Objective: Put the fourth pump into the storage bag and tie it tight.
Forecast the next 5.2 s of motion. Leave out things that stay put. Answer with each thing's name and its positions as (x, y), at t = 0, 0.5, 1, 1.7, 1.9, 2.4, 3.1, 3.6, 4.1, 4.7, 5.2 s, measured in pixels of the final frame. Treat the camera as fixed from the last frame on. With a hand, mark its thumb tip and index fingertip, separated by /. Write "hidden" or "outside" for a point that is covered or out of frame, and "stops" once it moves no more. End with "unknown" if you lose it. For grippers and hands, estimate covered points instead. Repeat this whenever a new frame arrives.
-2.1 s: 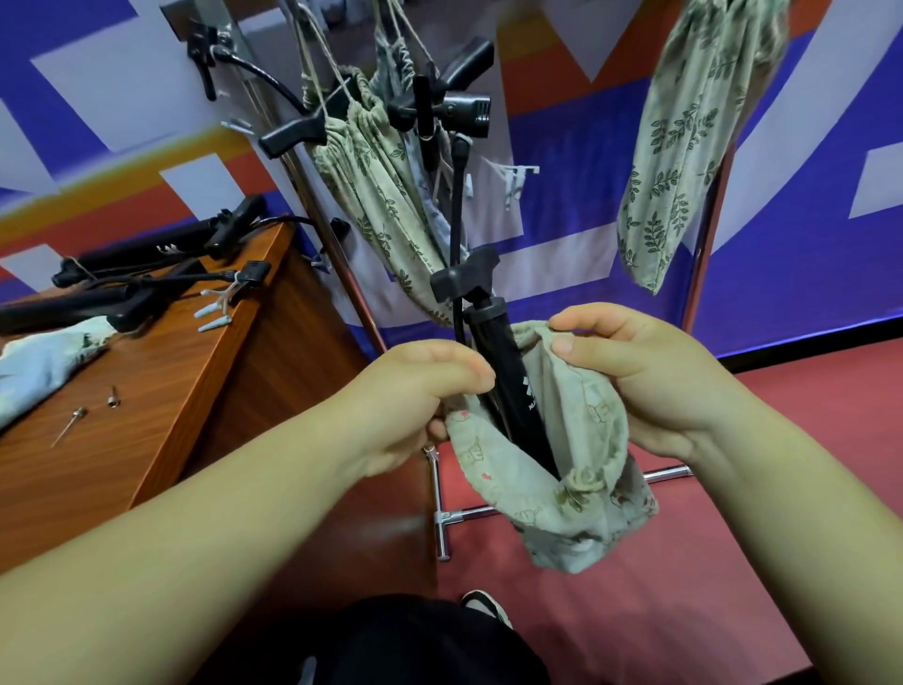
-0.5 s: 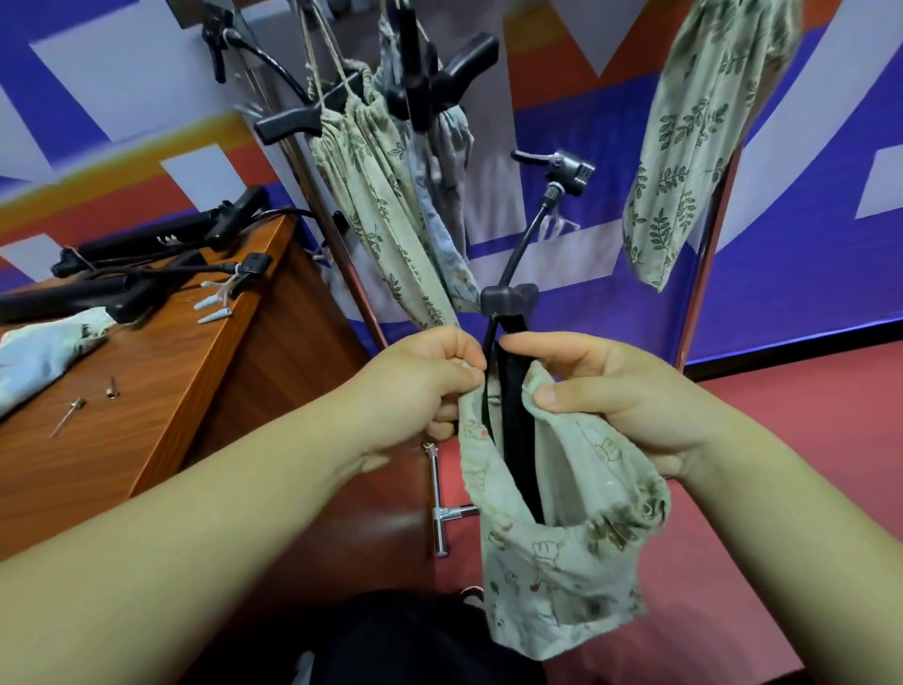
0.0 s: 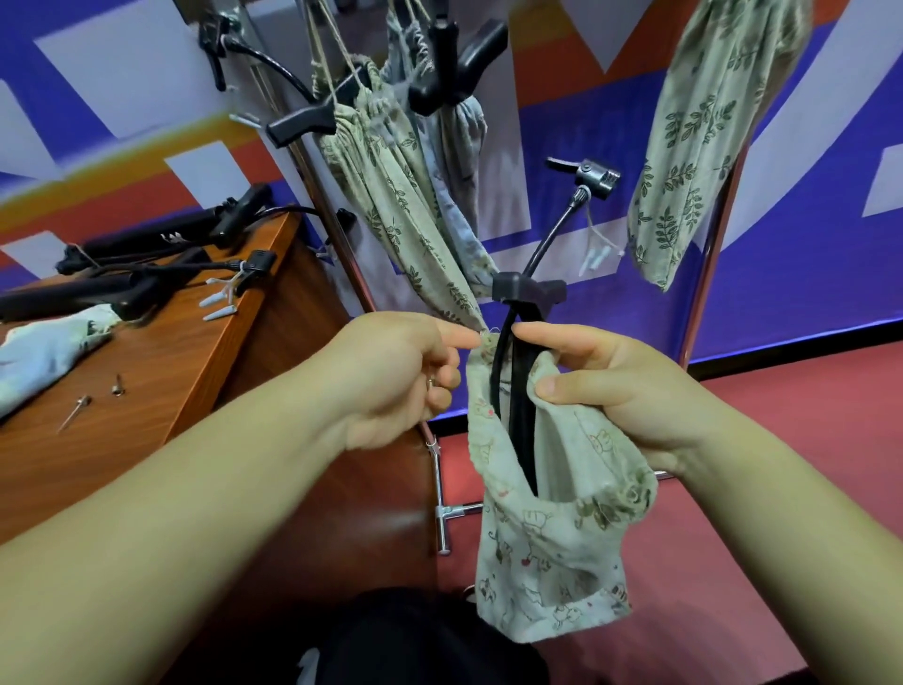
black hand pump: (523, 403) (523, 386) (526, 378) (547, 382) (543, 388) (517, 393) (530, 408) (536, 416) (522, 424) (509, 440) (505, 447)
cream cartoon-print drawstring bag: (550, 523) (545, 513) (546, 512) (559, 501) (564, 508) (533, 512) (518, 518) (535, 516) (522, 512) (524, 528) (533, 533)
left hand: (440, 364)/(477, 355) (489, 307)/(486, 252) (504, 347)/(480, 288) (450, 400)/(508, 365) (488, 381)/(497, 358) (489, 357)/(503, 349) (477, 338)/(468, 330) (459, 339)/(470, 324) (453, 320)/(450, 314) (510, 343)/(502, 300) (500, 365)/(494, 351)
right hand: (535, 394)/(510, 334) (534, 380)/(512, 318) (538, 373)/(514, 313) (561, 374)/(539, 321) (555, 392)/(548, 334) (522, 383)/(540, 337) (532, 345)/(532, 323) (525, 364)/(523, 344) (519, 373)/(513, 354) (511, 396)/(500, 358) (504, 422)/(504, 376)

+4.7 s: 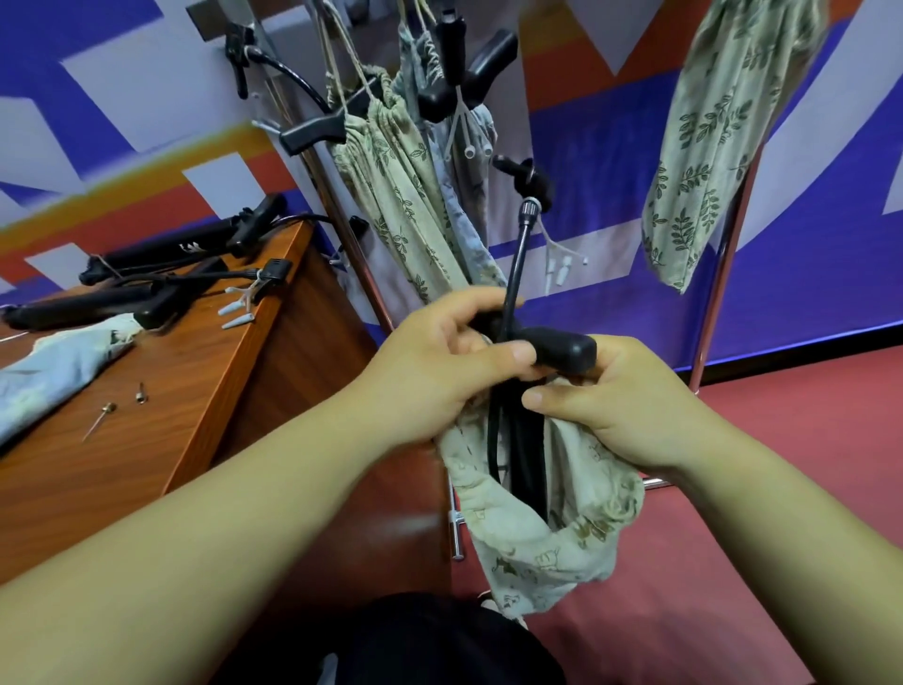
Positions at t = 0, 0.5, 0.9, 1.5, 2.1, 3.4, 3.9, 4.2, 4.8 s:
black hand pump: (526, 445) (523, 451) (483, 382) (498, 391) (508, 416) (515, 319) (521, 335) (493, 304) (728, 320)
cream cartoon-print drawstring bag: (543, 534) (554, 538) (505, 468) (549, 513) (538, 529) (480, 546) (475, 552) (455, 534) (528, 452)
left hand: (526, 348)/(517, 305) (516, 369)/(509, 356) (477, 323)/(464, 323) (469, 310)/(467, 313) (473, 336)/(475, 333) (518, 348)/(499, 350) (483, 393)/(494, 303) (468, 371)/(471, 295) (562, 280)/(548, 196)
right hand: (528, 400)/(515, 362) (521, 427)/(520, 381) (617, 499)/(568, 441) (611, 456)/(606, 451) (597, 392)/(578, 396) (572, 358)/(557, 324) (517, 388)/(510, 305) (522, 378)/(520, 341) (608, 259)/(600, 275)

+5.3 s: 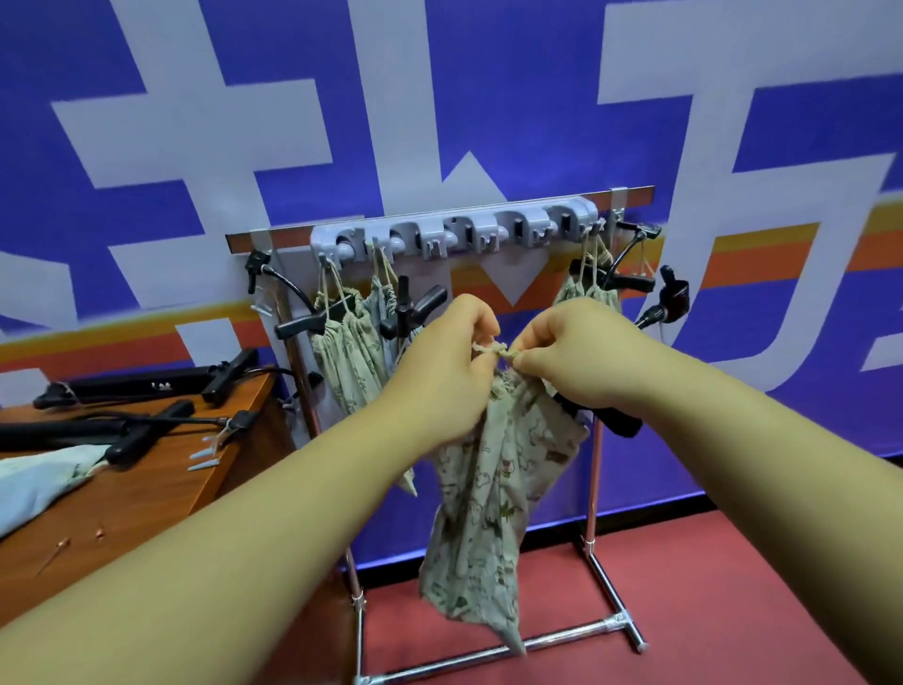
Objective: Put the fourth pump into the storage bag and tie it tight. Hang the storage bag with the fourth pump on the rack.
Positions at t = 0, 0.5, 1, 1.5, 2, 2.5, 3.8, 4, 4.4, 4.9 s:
black hand pump: (593, 410) (601, 284) (597, 254) (587, 282) (576, 287) (576, 287) hidden hidden hidden hidden
cream cartoon-print drawstring bag: (491, 494) (527, 355) (541, 305) (539, 323) (530, 306) (530, 306) (530, 306) (530, 306) hidden hidden
black hand pump: (59, 432) (59, 432) (59, 432) (59, 432) (59, 432) (59, 432) (59, 432) (59, 432) (59, 432) (32, 434)
metal inflation needle: (100, 532) (100, 532) (100, 532) (100, 532) (100, 532) (100, 532) (0, 511) outside outside hidden
left hand: (488, 349)/(495, 334) (512, 245)/(515, 234) (523, 209)/(528, 201) (524, 238)/(521, 227) (369, 312)/(357, 276) outside outside outside outside outside
right hand: (517, 355)/(514, 372) (562, 246)/(565, 256) (584, 216)/(585, 222) (558, 252)/(565, 255) (411, 317)/(417, 282) (96, 440)/(110, 412) outside/(13, 495) (2, 484)/(25, 467) (85, 427)/(93, 411) (79, 443)/(86, 406)

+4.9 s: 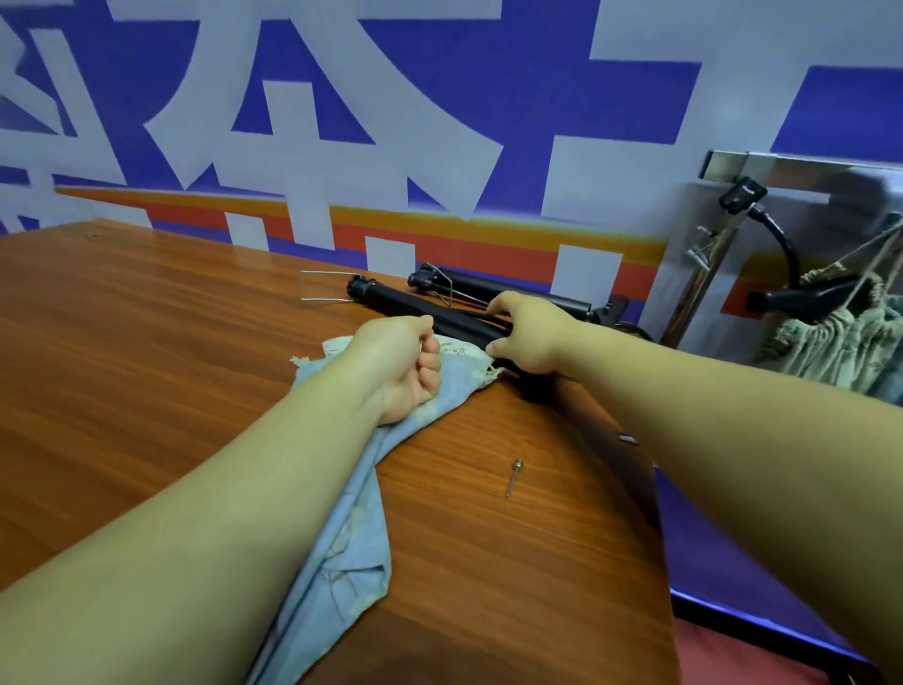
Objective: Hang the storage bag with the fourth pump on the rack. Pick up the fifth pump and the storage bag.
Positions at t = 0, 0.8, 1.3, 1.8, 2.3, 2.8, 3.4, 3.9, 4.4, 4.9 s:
black hand pump: (440, 316) (387, 285) (275, 388) (271, 366) (277, 385) (379, 381) (390, 390) (400, 387) (354, 344) (275, 284)
cream cartoon-print drawstring bag: (466, 353) (466, 353) (466, 353) (466, 353) (466, 353) (466, 353) hidden hidden (464, 282) (495, 176)
light blue floral bag: (353, 523) (353, 523) (262, 558) (327, 545) (386, 566) (358, 567) (349, 589) (345, 582) (335, 565) (341, 484)
left hand: (431, 327)/(433, 336) (391, 237)/(373, 284) (279, 328)/(244, 370) (271, 297)/(242, 340) (281, 327)/(271, 360) (395, 333)/(393, 354) (404, 342)/(387, 371) (425, 337)/(411, 371) (357, 288)/(347, 319) (259, 214)/(265, 257)
right hand: (488, 346)/(491, 307) (446, 336)/(447, 297) (377, 389)/(393, 376) (373, 321)/(388, 294) (448, 353)/(455, 326) (470, 348)/(471, 332) (450, 336)/(450, 315) (454, 353)/(466, 339) (476, 265)/(479, 259) (542, 9)/(531, 19)

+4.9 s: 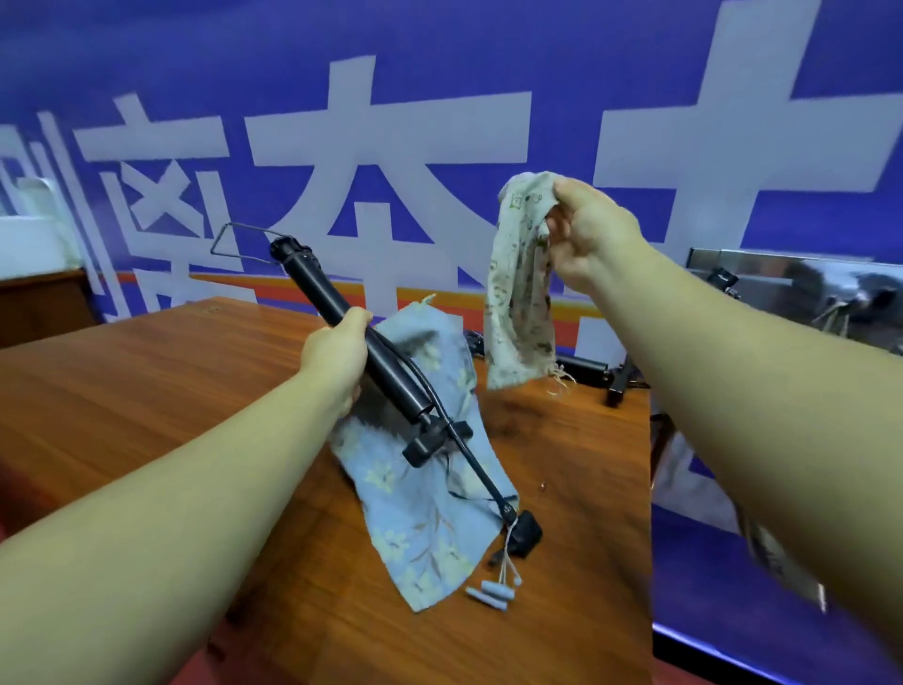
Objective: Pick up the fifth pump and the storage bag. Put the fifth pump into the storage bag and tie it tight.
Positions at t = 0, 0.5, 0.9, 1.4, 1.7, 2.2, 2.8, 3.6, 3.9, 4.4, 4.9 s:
black hand pump: (374, 353) (409, 306) (492, 248) (763, 374) outside outside outside outside outside outside outside
cream cartoon-print drawstring bag: (519, 282) (589, 281) (804, 277) hidden hidden outside outside outside outside outside outside
left hand: (370, 311)/(368, 336) (409, 259)/(406, 288) (498, 187)/(487, 225) (814, 318)/(772, 340) outside outside outside outside outside outside outside
right hand: (545, 191)/(540, 191) (620, 163)/(624, 159) (767, 131)/(765, 130) outside outside outside outside outside outside outside outside

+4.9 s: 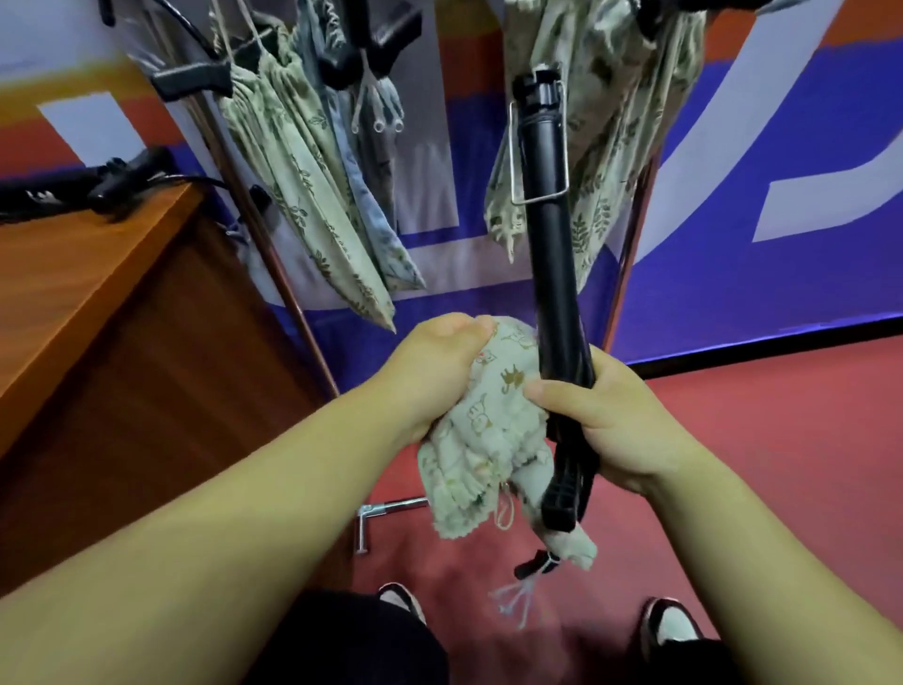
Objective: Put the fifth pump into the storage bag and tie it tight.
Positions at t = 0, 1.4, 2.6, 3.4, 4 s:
black hand pump: (555, 275) (529, 330) (534, 400) (532, 489) (536, 489)
cream cartoon-print drawstring bag: (487, 431) (485, 436) (465, 449) (450, 440) (501, 454)
left hand: (495, 315)/(502, 342) (473, 372)/(492, 393) (444, 405)/(462, 413) (417, 400)/(431, 400) (495, 430)/(516, 439)
right hand: (521, 391)/(524, 377) (502, 424)/(518, 407) (554, 413)/(553, 434) (547, 492)/(565, 518) (542, 493)/(538, 505)

